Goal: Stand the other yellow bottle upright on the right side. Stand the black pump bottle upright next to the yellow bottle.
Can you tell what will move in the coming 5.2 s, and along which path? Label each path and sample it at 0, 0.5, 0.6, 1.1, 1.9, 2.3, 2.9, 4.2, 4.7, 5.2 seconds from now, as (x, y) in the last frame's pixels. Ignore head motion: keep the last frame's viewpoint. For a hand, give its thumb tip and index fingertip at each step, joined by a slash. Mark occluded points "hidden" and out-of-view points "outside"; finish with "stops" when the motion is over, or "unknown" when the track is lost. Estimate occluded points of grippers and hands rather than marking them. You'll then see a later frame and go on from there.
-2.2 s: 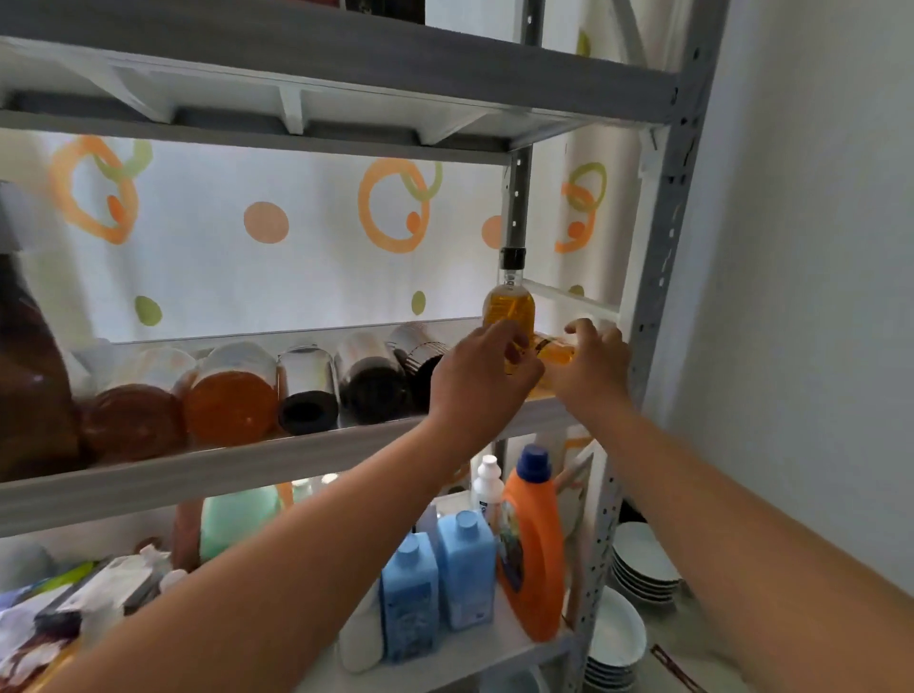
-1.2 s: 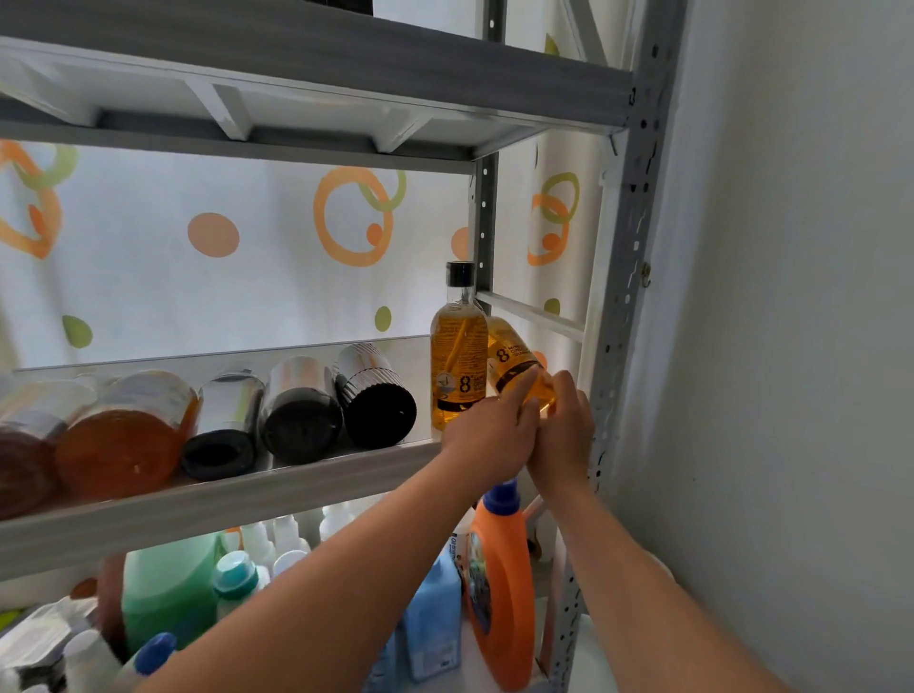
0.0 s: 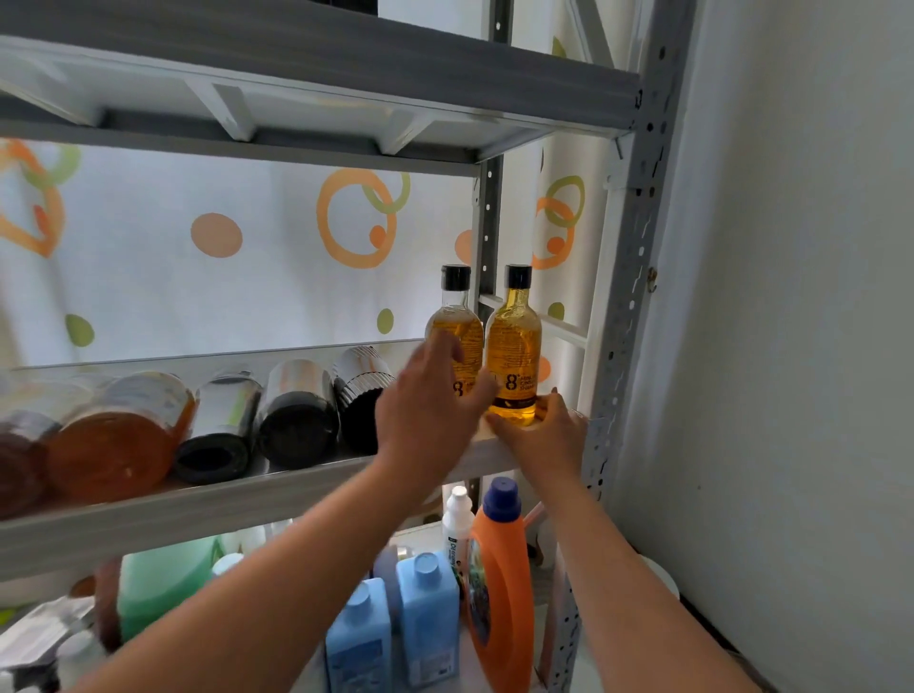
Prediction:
yellow bottle with black cap: (456, 340) (456, 360) stops
black pump bottle: (363, 397) (363, 397) (363, 397) (363, 397) (354, 393) (360, 394) (355, 386) (347, 358) (368, 370) (367, 371)
left hand: (491, 362)/(463, 354) (477, 360)/(427, 335) (476, 359)/(425, 337) (452, 331)/(412, 316) (350, 319)/(351, 328) (341, 334)/(345, 336) (336, 321)/(327, 305) (379, 377)/(319, 287) (392, 350)/(351, 298) (388, 348)/(348, 297)
right hand: (491, 403)/(527, 400) (487, 404)/(521, 402) (486, 404)/(521, 403) (495, 403)/(540, 380) (337, 402)/(372, 371) (344, 404)/(370, 390) (342, 413)/(374, 394) (342, 433)/(394, 391) (346, 433)/(400, 395) (353, 428)/(402, 396)

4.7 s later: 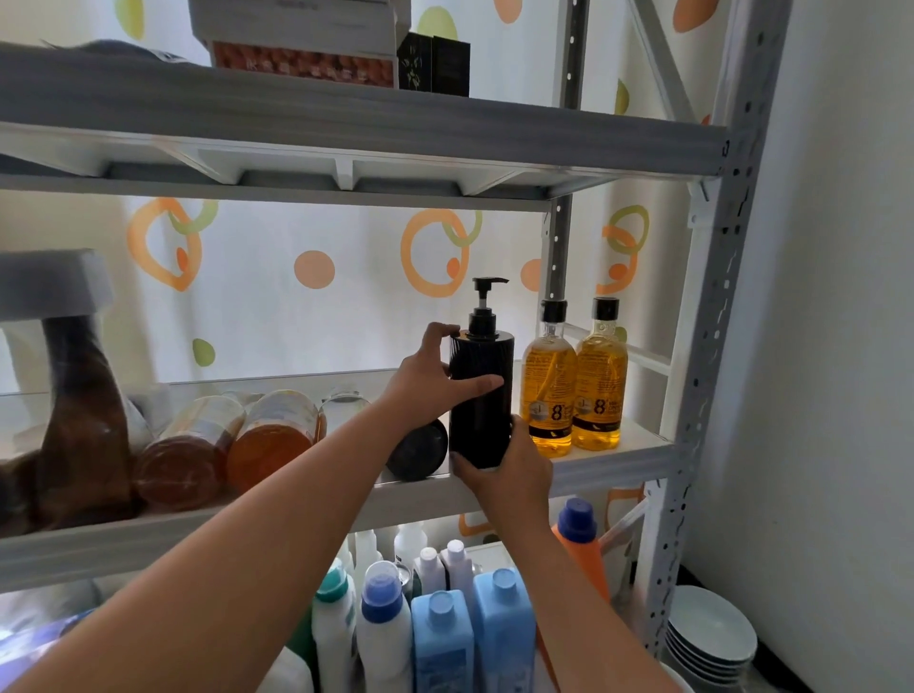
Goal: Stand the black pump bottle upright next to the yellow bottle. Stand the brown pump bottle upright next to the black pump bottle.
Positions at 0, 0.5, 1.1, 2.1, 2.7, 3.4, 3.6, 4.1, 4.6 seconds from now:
brown pump bottle: (418, 449) (418, 449) (401, 437) (397, 432) (397, 415) (397, 406) (400, 404) (403, 403) (408, 403)
left hand: (498, 375)/(457, 328) (495, 373)/(454, 327) (395, 330)/(401, 335) (420, 381)/(401, 389) (410, 359)/(381, 341) (425, 374)/(385, 306) (424, 380)/(395, 323) (413, 395)/(417, 352) (434, 389)/(411, 362)
right hand: (452, 448)/(496, 415) (456, 444)/(498, 416) (393, 439)/(418, 401) (378, 443)/(410, 406) (378, 457)/(418, 418) (374, 465)/(421, 429) (374, 463)/(428, 428) (375, 462)/(430, 422) (387, 458)/(441, 409)

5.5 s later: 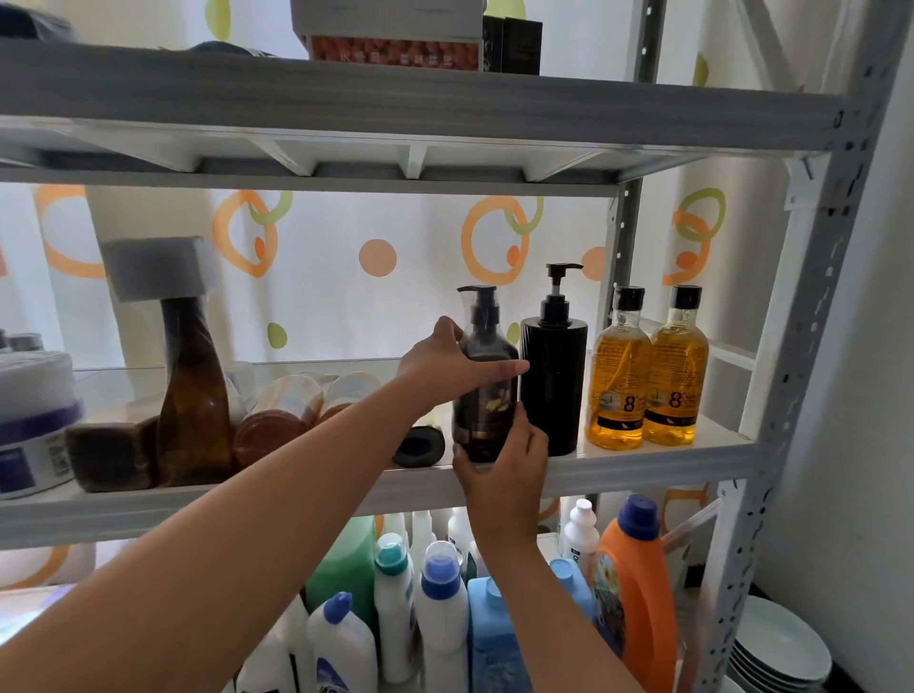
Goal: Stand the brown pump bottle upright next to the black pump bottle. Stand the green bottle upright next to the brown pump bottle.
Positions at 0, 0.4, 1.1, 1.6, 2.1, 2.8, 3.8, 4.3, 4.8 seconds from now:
green pump bottle: (420, 440) (420, 440) (420, 440) (405, 425) (410, 417) (413, 412) (414, 394) stops
left hand: (524, 360)/(467, 340) (509, 386)/(473, 346) (436, 317)/(426, 334) (413, 332)/(406, 338) (408, 342)/(405, 344) (408, 348)/(408, 349) (420, 327)/(378, 312) (427, 333)/(418, 322) (430, 352)/(410, 311)
right hand: (458, 442)/(516, 398) (459, 443)/(515, 400) (435, 443)/(464, 409) (374, 434)/(397, 421) (381, 464)/(397, 433) (386, 455)/(399, 432) (398, 455)/(405, 435) (395, 454)/(402, 447) (406, 454)/(415, 445)

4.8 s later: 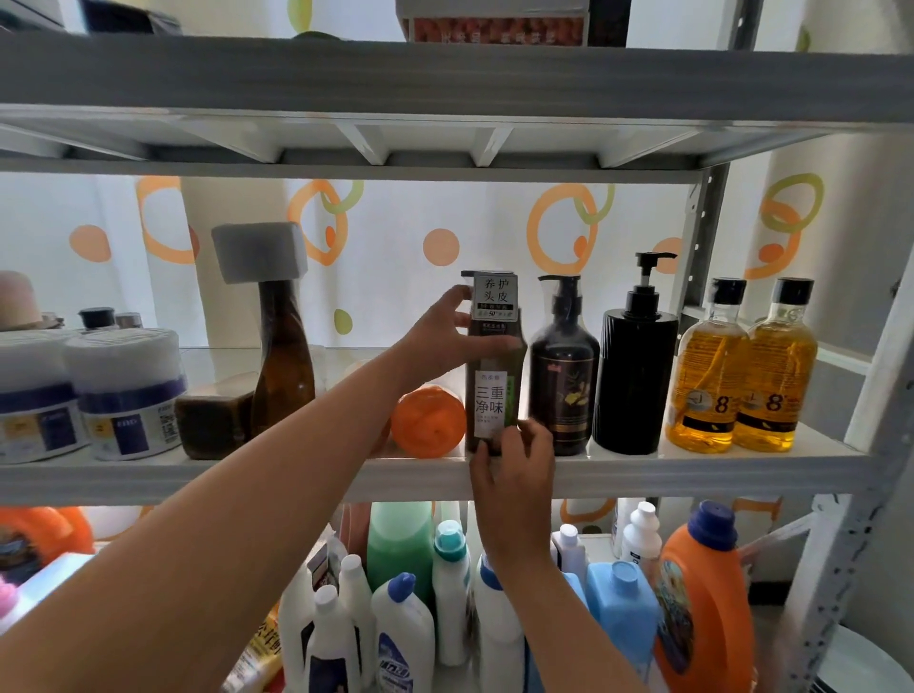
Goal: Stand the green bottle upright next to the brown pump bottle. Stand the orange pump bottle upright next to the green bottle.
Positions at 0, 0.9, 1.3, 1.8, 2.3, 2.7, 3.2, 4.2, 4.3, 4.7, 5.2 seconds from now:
orange pump bottle: (428, 420) (428, 420) (428, 420) (428, 420) (409, 404) (414, 399) (429, 386) stops
left hand: (513, 341)/(490, 300) (515, 361)/(501, 323) (514, 359)/(507, 329) (445, 284)/(453, 302) (432, 328)/(432, 328) (422, 336)/(430, 346) (445, 321)/(448, 313) (462, 350)/(445, 308) (461, 349)/(446, 309) stops
right hand: (483, 442)/(493, 434) (473, 437)/(501, 418) (529, 438)/(595, 402) (438, 443)/(457, 405) (413, 441)/(397, 377) (418, 460)/(404, 392) (406, 449)/(402, 401) (416, 459)/(410, 434) stops

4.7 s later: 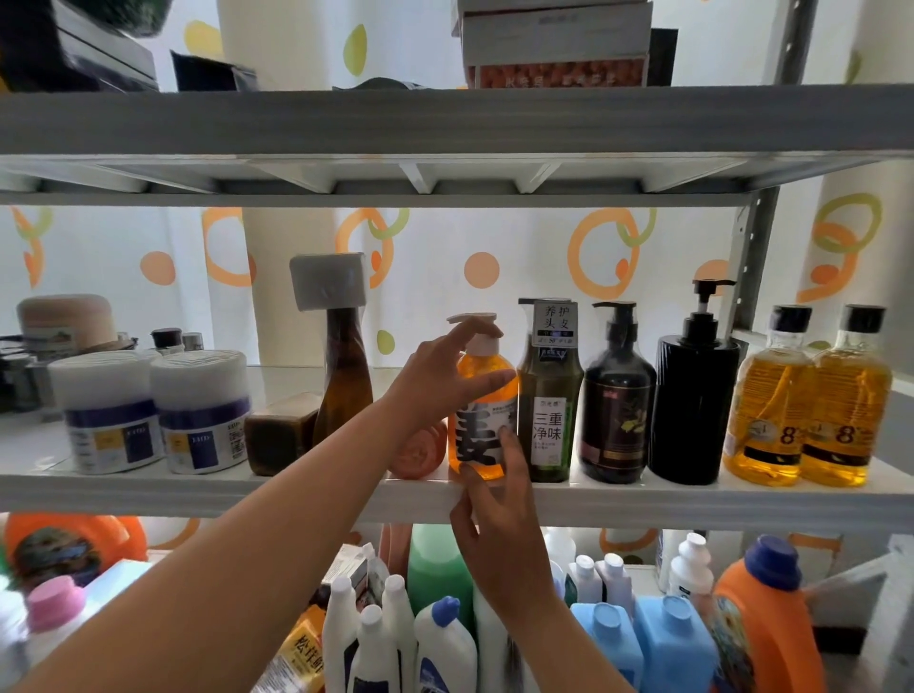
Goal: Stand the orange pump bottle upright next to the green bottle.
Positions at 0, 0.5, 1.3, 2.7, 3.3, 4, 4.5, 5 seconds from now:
silver-labelled amber pump bottle: (420, 450) (420, 450) hidden (416, 402) (419, 400) (418, 406) stops
left hand: (515, 372)/(500, 333) (511, 373)/(502, 333) (422, 361)/(426, 352) (433, 345)/(430, 327) (442, 356)/(430, 321) (440, 404)/(438, 342) (437, 408)/(440, 347) (445, 390)/(447, 338)
right hand: (468, 485)/(459, 462) (467, 487)/(460, 457) (385, 436)/(387, 392) (397, 497)/(385, 430) (389, 494)/(388, 452) (392, 512)/(393, 468) (392, 492)/(388, 459) (399, 472)/(389, 453)

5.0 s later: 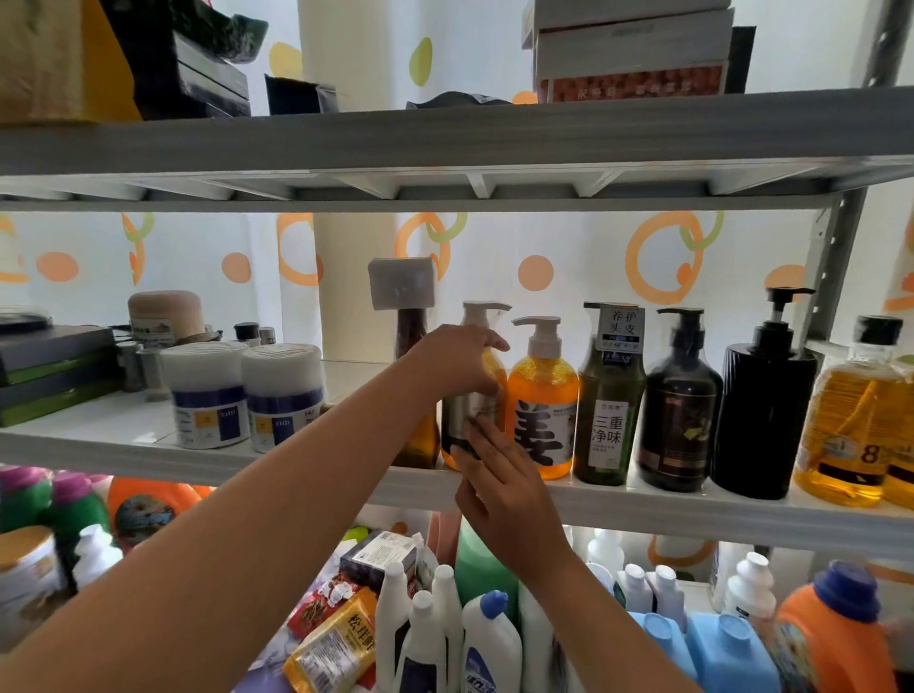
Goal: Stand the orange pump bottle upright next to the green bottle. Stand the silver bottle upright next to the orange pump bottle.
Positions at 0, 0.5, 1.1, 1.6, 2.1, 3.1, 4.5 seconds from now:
brown bottle with foam-wrapped top: (353, 421) (353, 421) hidden hidden (377, 381) (360, 359) (344, 379)
brown bottle with foam-wrapped top: (411, 343) (411, 343) (411, 343) (411, 343) (411, 343) (411, 343) (402, 377)
left hand: (507, 389)/(509, 339) (419, 327)/(411, 340) (347, 365)/(356, 354) (383, 371)/(379, 385) (406, 372)/(388, 352) (386, 366)/(325, 317) (375, 422)/(328, 382)
right hand: (463, 464)/(452, 446) (382, 456)/(382, 428) (322, 430)/(322, 390) (329, 435)/(329, 389) (336, 473)/(340, 425) (334, 491)/(333, 437) (374, 432)/(443, 424)

